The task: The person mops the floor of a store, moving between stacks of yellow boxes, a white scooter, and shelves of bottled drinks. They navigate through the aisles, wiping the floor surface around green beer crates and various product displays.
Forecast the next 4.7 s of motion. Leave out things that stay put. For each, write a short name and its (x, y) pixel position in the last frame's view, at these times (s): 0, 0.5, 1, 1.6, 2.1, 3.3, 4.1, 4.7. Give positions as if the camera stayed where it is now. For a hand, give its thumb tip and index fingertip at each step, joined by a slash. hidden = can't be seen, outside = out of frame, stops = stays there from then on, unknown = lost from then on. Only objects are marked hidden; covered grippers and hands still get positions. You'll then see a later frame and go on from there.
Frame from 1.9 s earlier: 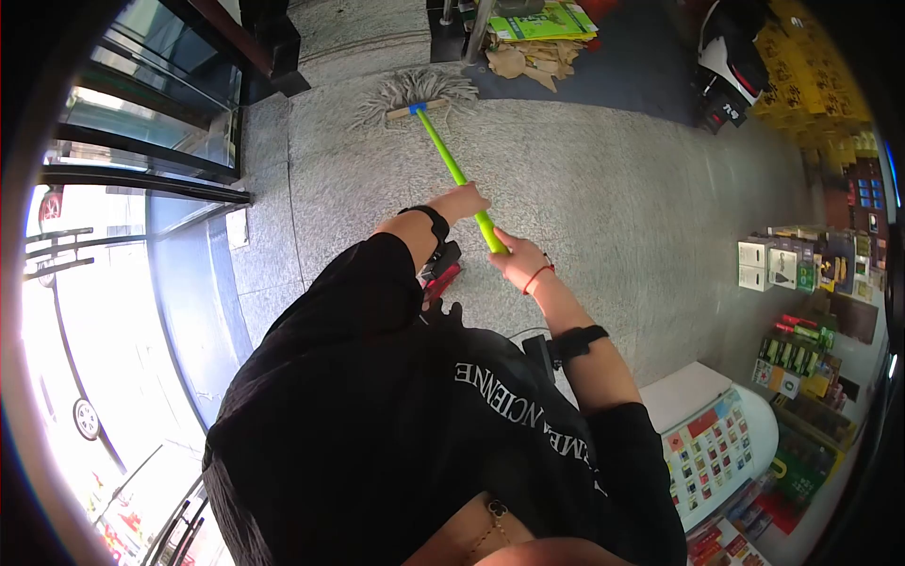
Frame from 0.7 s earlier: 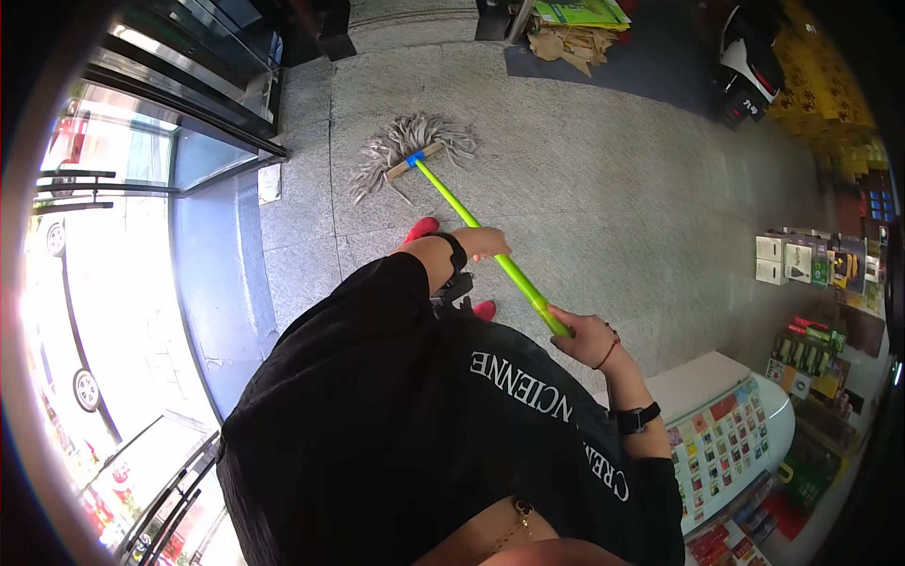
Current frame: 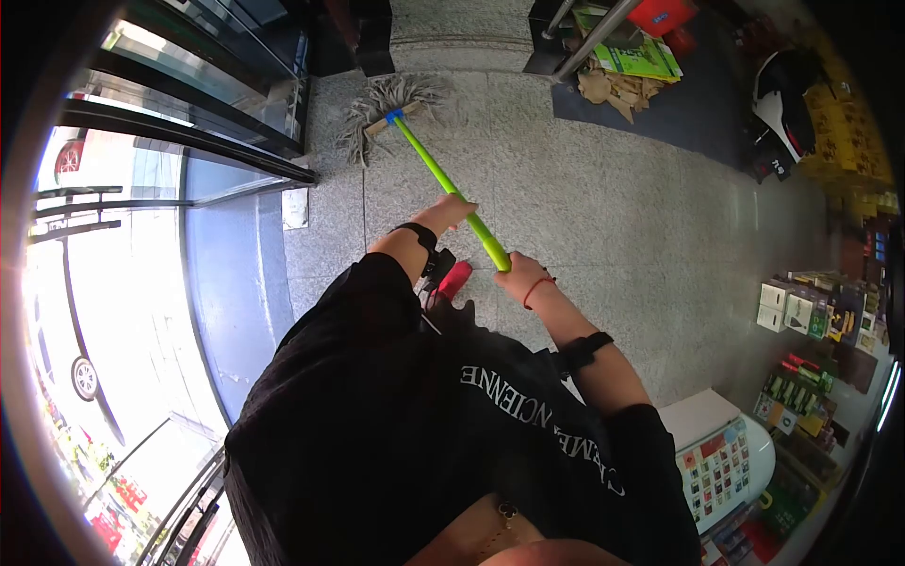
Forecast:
string mop with green handle: (434, 168) (444, 198) (492, 205) (482, 102) (496, 57) (515, 57) (508, 56) (542, 61)
left hand: (478, 207)/(465, 213) (494, 230)/(484, 240) (537, 257)/(525, 262) (515, 143)/(501, 152) (531, 114)/(505, 105) (543, 111)/(518, 98) (546, 113)/(512, 95) (568, 119)/(542, 100)
right hand: (498, 272)/(510, 265) (544, 341)/(552, 330) (588, 396)/(592, 374) (563, 246)/(567, 221) (608, 212)/(612, 174) (575, 191)/(585, 157) (584, 196)/(592, 167) (583, 199)/(598, 167)

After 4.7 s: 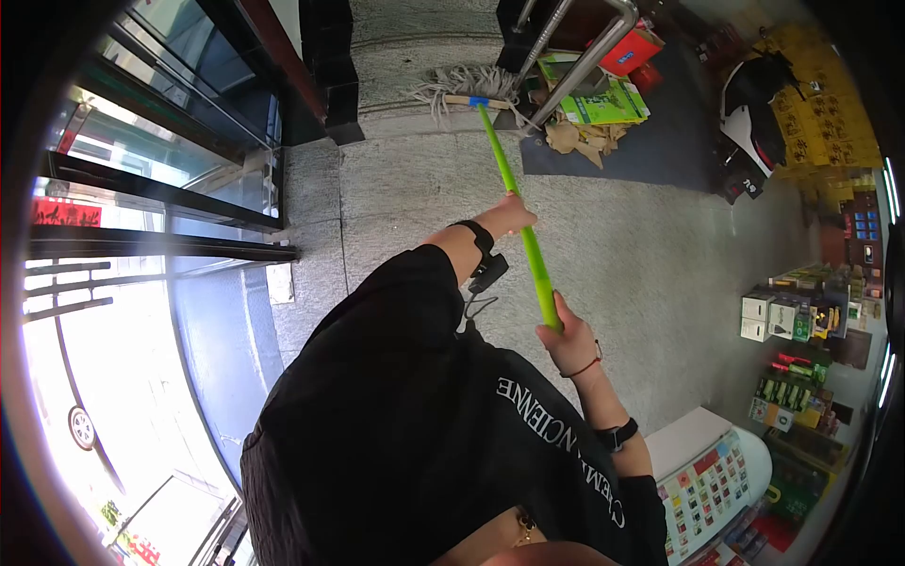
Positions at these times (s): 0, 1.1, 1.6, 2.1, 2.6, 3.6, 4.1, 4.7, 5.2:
string mop with green handle: (505, 170) (435, 109) (460, 105) (522, 109) (409, 116) (498, 138) (445, 227) (456, 285) (385, 215)
left hand: (533, 220)/(507, 196) (490, 180)/(440, 141) (490, 153)/(461, 129) (542, 156)/(522, 134) (448, 151)/(420, 138) (526, 183)/(500, 159) (493, 258)/(461, 243) (502, 306)/(493, 314) (408, 228)/(404, 237)
right hand: (543, 330)/(558, 293) (542, 334)/(554, 290) (533, 269)/(545, 231) (543, 271)/(564, 235) (498, 268)/(503, 223) (540, 313)/(557, 273) (553, 378)/(557, 339) (566, 389)/(556, 356) (461, 286)/(449, 257)

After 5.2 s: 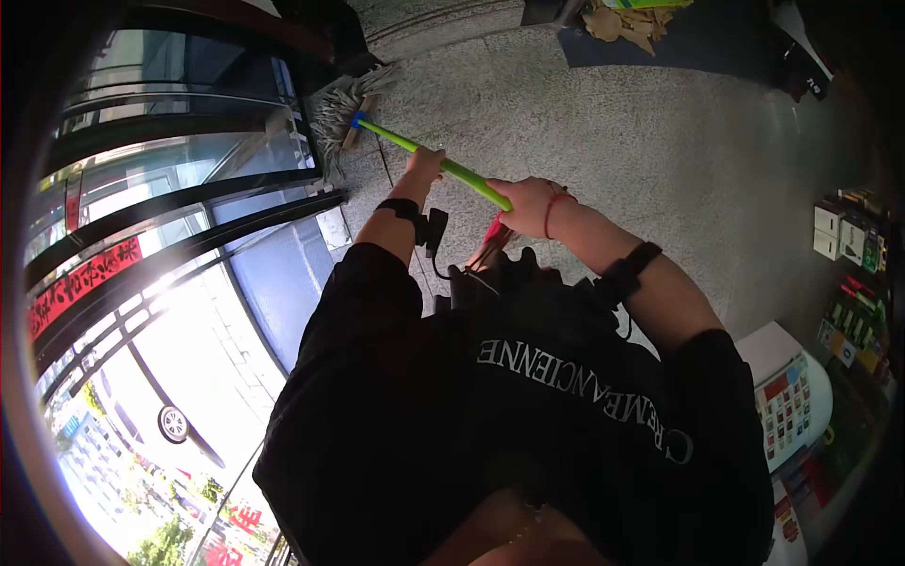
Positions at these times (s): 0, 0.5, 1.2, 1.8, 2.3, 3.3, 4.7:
string mop with green handle: (410, 146) (511, 213) (633, 317) (595, 168) (622, 240) (698, 346) (757, 380)
left hand: (444, 150)/(443, 161) (546, 227)/(536, 233) (639, 339)/(627, 333) (604, 197)/(585, 183) (632, 275)/(618, 262) (694, 373)/(681, 367) (747, 408)/(738, 397)
right hand: (511, 214)/(492, 182) (614, 327)/(609, 292) (667, 432)/(672, 413) (644, 281)/(646, 254) (673, 362)/(676, 338) (701, 442)/(707, 428) (745, 452)/(748, 441)

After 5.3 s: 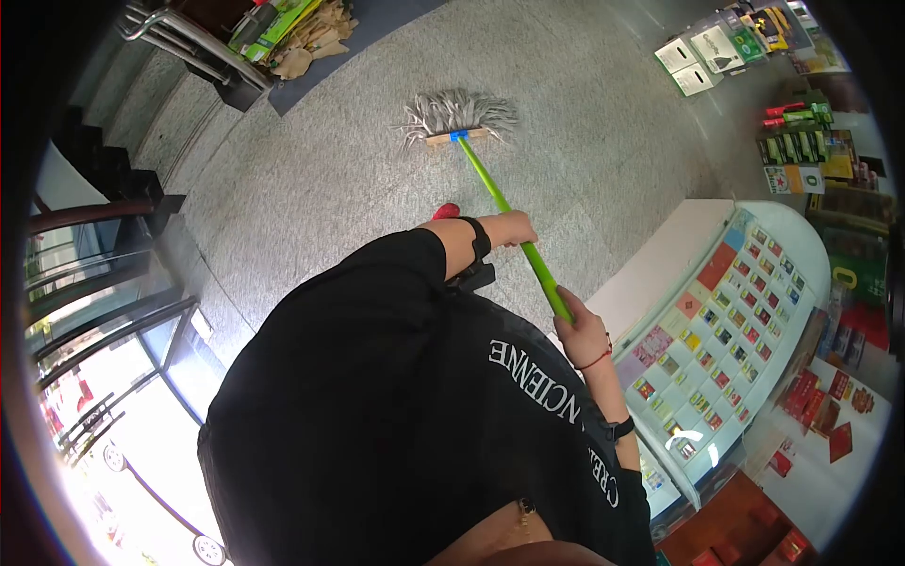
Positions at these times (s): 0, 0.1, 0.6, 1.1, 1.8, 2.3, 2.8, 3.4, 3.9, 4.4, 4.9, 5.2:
string mop with green handle: (498, 197) (491, 165) (467, 50) (426, 67) (381, 86) (456, 18) outside (480, 31) (487, 63) (602, 43) (642, 49) (628, 56)
left hand: (535, 243)/(517, 243) (529, 212)/(513, 214) (510, 86)/(500, 97) (412, 126)/(409, 121) (315, 141)/(325, 138) (424, 49)/(427, 45) outside (423, 59)/(427, 50) (425, 114)/(441, 92) (578, 57)/(580, 50) (639, 67)/(633, 63) (614, 74)/(609, 65)
right hand: (560, 318)/(564, 289) (554, 280)/(557, 254) (502, 107)/(505, 101) (450, 106)/(447, 117) (376, 110)/(384, 122) (418, 44)/(420, 57) (494, 1)/(499, 7) (420, 67)/(429, 74) (436, 96)/(446, 104) (561, 53)/(569, 62) (619, 55)/(624, 61) (592, 64)/(599, 73)

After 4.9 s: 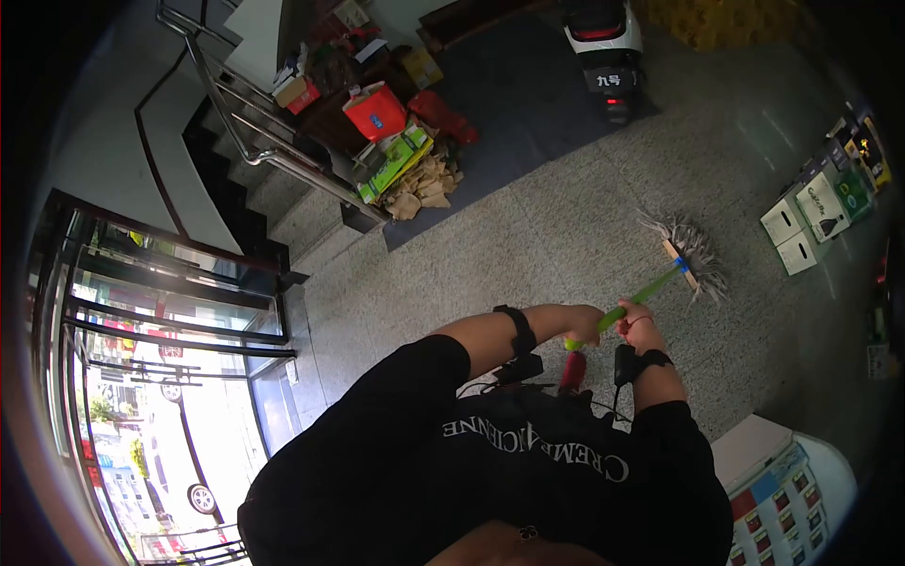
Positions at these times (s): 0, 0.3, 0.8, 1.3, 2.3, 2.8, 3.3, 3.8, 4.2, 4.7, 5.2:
string mop with green handle: (639, 297) (614, 312) (519, 377) (528, 402) (731, 405) (635, 404) (633, 407) (758, 392) (806, 388) (770, 375) (744, 363)
left hand: (593, 346)/(601, 332) (544, 361)/(560, 340) (426, 429)/(445, 402) (423, 452)/(451, 426) (683, 445)/(693, 419) (528, 442)/(547, 416) (534, 443)/(556, 418) (721, 423)/(731, 401) (782, 417)/(784, 398) (731, 391)/(741, 372) (696, 370)/(705, 351)
right hand: (621, 298)/(622, 309) (583, 313)/(584, 327) (498, 370)/(496, 382) (519, 388)/(513, 406) (704, 389)/(697, 401) (582, 394)/(577, 401) (589, 392)/(582, 398) (729, 380)/(718, 384) (782, 379)/(777, 387) (741, 363)/(731, 373) (701, 348)/(688, 357)

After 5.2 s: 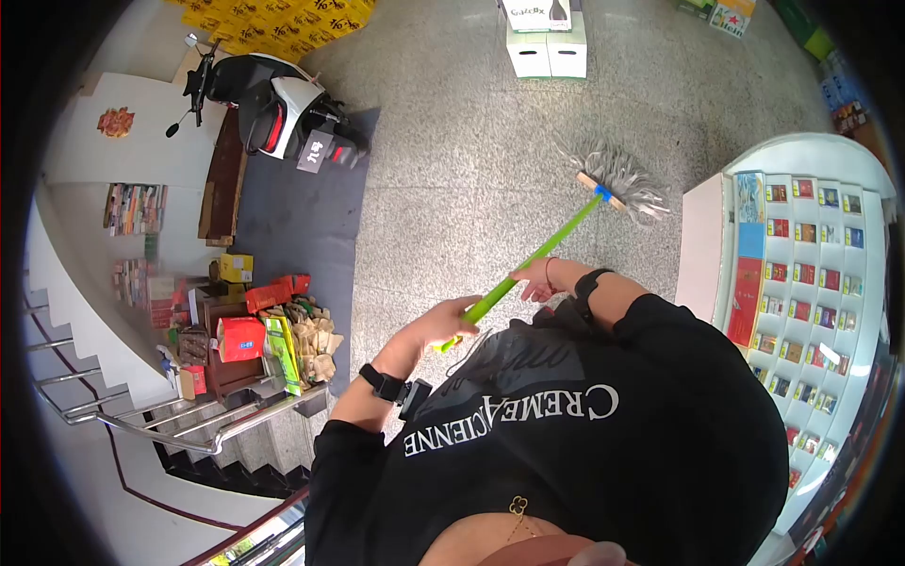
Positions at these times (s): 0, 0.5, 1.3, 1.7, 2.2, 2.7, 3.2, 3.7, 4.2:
string mop with green handle: (552, 243) (622, 142) (667, 79) (611, 129) (590, 142) (662, 85) (709, 57) (674, 53) (620, 68)
left hand: (477, 332)/(482, 300) (586, 199)/(583, 181) (663, 114)/(652, 108) (559, 188)/(557, 166) (517, 211)/(526, 182) (625, 105)/(627, 93) (695, 63)/(693, 61) (631, 63)/(633, 55) (568, 88)/(564, 79)
right hand: (510, 276)/(518, 286) (591, 167)/(590, 181) (648, 98)/(651, 110) (571, 162)/(574, 178) (542, 184)/(551, 200) (630, 104)/(629, 119) (691, 68)/(693, 76) (644, 69)/(644, 78) (580, 100)/(582, 110)

